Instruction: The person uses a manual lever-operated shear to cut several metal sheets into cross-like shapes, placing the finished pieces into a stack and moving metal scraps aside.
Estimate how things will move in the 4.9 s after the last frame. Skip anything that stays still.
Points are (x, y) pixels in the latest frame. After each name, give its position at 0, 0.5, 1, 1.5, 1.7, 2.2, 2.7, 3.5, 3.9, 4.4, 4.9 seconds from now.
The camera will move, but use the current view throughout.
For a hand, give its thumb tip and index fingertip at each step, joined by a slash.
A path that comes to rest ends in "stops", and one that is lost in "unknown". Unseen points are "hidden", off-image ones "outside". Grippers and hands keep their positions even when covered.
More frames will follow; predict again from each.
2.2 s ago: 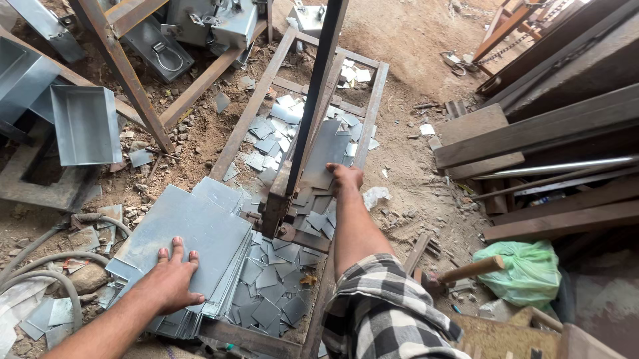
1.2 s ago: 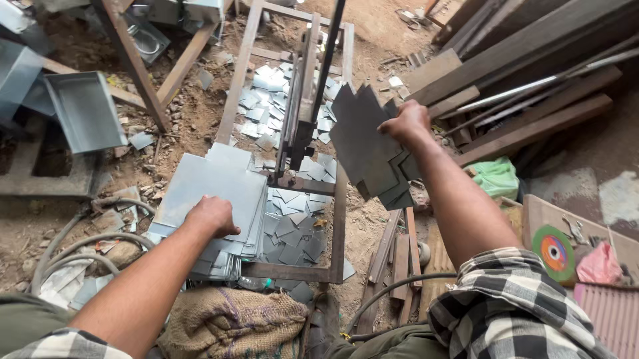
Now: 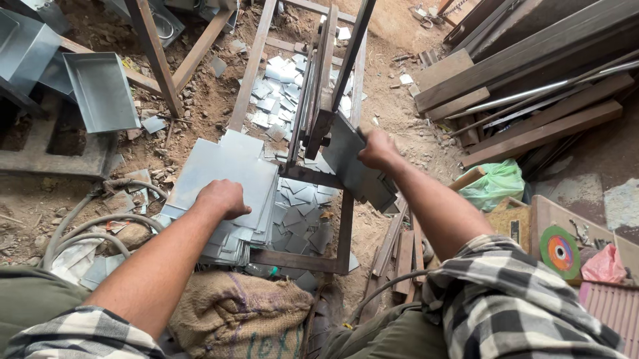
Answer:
small bunch of cross-shaped metal sheets: (357, 163) (381, 159) (358, 169) (374, 186) (382, 186) (362, 211) (367, 200) (373, 221) (364, 209) (290, 194) (220, 204)
left hand: (248, 211)/(232, 200) (249, 206)/(236, 195) (289, 218)/(285, 201) (313, 233)/(304, 214) (342, 210)/(322, 206) (335, 215)/(324, 211) (333, 198)/(325, 186) (348, 227)/(339, 199) (336, 198)/(328, 191) (255, 151)/(234, 148) (205, 167)/(186, 163)
right hand: (360, 155)/(364, 144) (389, 158)/(394, 147) (365, 174)/(380, 167) (388, 189)/(401, 183) (402, 194)/(405, 185) (392, 224)/(390, 215) (388, 227)/(389, 218) (377, 238)/(381, 228) (376, 223)/(381, 211) (312, 206)/(315, 202) (242, 195)/(248, 199)

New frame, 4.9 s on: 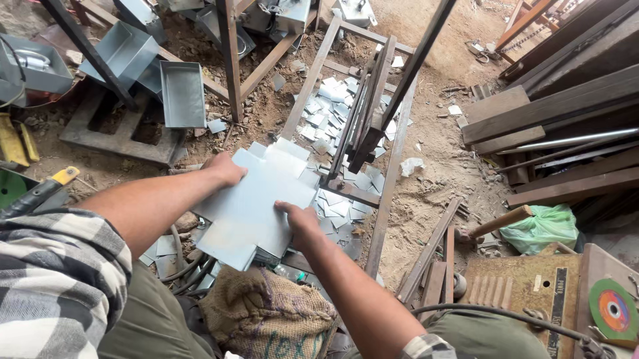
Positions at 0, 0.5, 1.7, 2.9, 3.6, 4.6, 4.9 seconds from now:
small bunch of cross-shaped metal sheets: (254, 207) (261, 190) (264, 194) hidden hidden hidden hidden
large stack of cross-shaped metal sheets: (272, 194) (272, 194) (276, 178) (268, 170) (259, 179) (238, 123) (238, 123)
left hand: (245, 171)/(228, 166) (248, 162)/(232, 157) (251, 160)/(241, 171) (255, 164)/(261, 183) (253, 172)/(252, 188) (213, 143)/(207, 137) (182, 140)/(199, 135)
right hand: (277, 201)/(281, 206) (285, 194)/(297, 193) (295, 193)/(304, 199) (299, 188)/(301, 202) (289, 190)/(298, 206) (274, 167)/(293, 146) (268, 175)/(289, 151)

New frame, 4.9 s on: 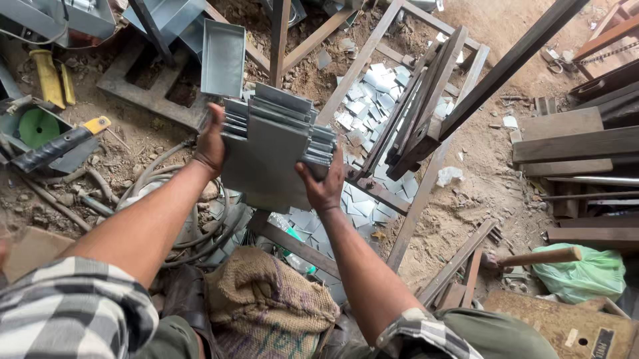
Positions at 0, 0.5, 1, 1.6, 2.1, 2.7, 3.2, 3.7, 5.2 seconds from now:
large stack of cross-shaped metal sheets: (274, 150) (265, 183) (271, 180) (275, 153) (284, 170) (287, 184) (286, 189) (283, 189) (278, 186)
left hand: (216, 110)/(234, 106) (197, 131)/(236, 146) (215, 126)/(245, 146) (201, 87)/(251, 101) (221, 84)/(234, 106) (259, 99)/(260, 120) (264, 112)/(262, 125) (262, 136)/(249, 150) (267, 145)/(240, 150)
right hand: (296, 164)/(323, 143) (282, 217)/(320, 176) (287, 211)/(324, 177) (297, 166)/(321, 156) (310, 160)/(319, 158) (318, 162)/(318, 173) (315, 165)/(323, 183) (314, 182)/(341, 195) (308, 189)/(329, 196)

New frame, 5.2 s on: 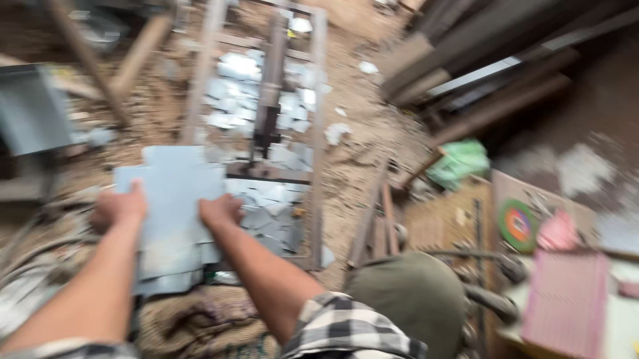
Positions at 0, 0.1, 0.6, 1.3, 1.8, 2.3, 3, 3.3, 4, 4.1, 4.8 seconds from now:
small bunch of cross-shaped metal sheets: hidden hidden hidden hidden (176, 208) (214, 217) (348, 220) (357, 166) (353, 149) (353, 156) (351, 167)
large stack of cross-shaped metal sheets: (172, 214) (167, 214) (162, 218) (175, 221) (173, 228) (168, 225) (176, 224) (177, 222) (169, 223) stops
left hand: (138, 179)/(110, 197) (139, 180)/(108, 201) (128, 184)/(105, 212) (126, 177)/(122, 205) (119, 174)/(122, 202) (115, 168)/(98, 199) (145, 173)/(137, 201) (149, 175)/(136, 199) (159, 189)/(129, 192) (156, 192)/(126, 194) (156, 192)/(122, 191)
right hand: (203, 202)/(230, 199) (203, 204)/(230, 200) (202, 203)/(228, 204) (187, 204)/(212, 192) (191, 207)/(202, 204) (234, 205)/(242, 198) (358, 207)/(357, 199) (368, 157)/(374, 149) (364, 139)/(370, 136) (363, 145)/(371, 143) (369, 166)/(382, 161)

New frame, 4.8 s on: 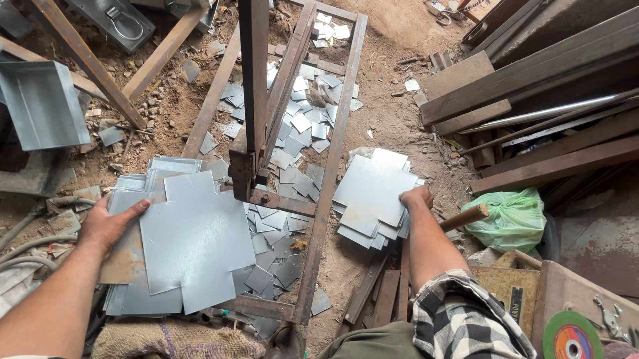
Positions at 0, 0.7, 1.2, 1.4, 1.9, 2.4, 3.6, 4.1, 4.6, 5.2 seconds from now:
small bunch of cross-shaped metal sheets: (376, 195) (358, 200) stops
large stack of cross-shaped metal sheets: (155, 239) (156, 237) (164, 235) (164, 232) (165, 228) (161, 235) stops
single cross-shaped metal sheet: (196, 240) (196, 240) (196, 240) (196, 240) (186, 232) (160, 235) stops
left hand: (147, 205)/(119, 196) (137, 193)/(116, 198) (139, 190)/(109, 196) (135, 189)/(115, 199) (131, 179)/(118, 194) (138, 184)/(114, 198) (138, 188)/(106, 198) stops
right hand: (398, 197)/(415, 193) (365, 188)/(373, 176) (249, 283)/(249, 255) (214, 257)/(245, 235) (216, 220)/(246, 222) (191, 232)/(219, 238) (191, 228)/(225, 229) stops

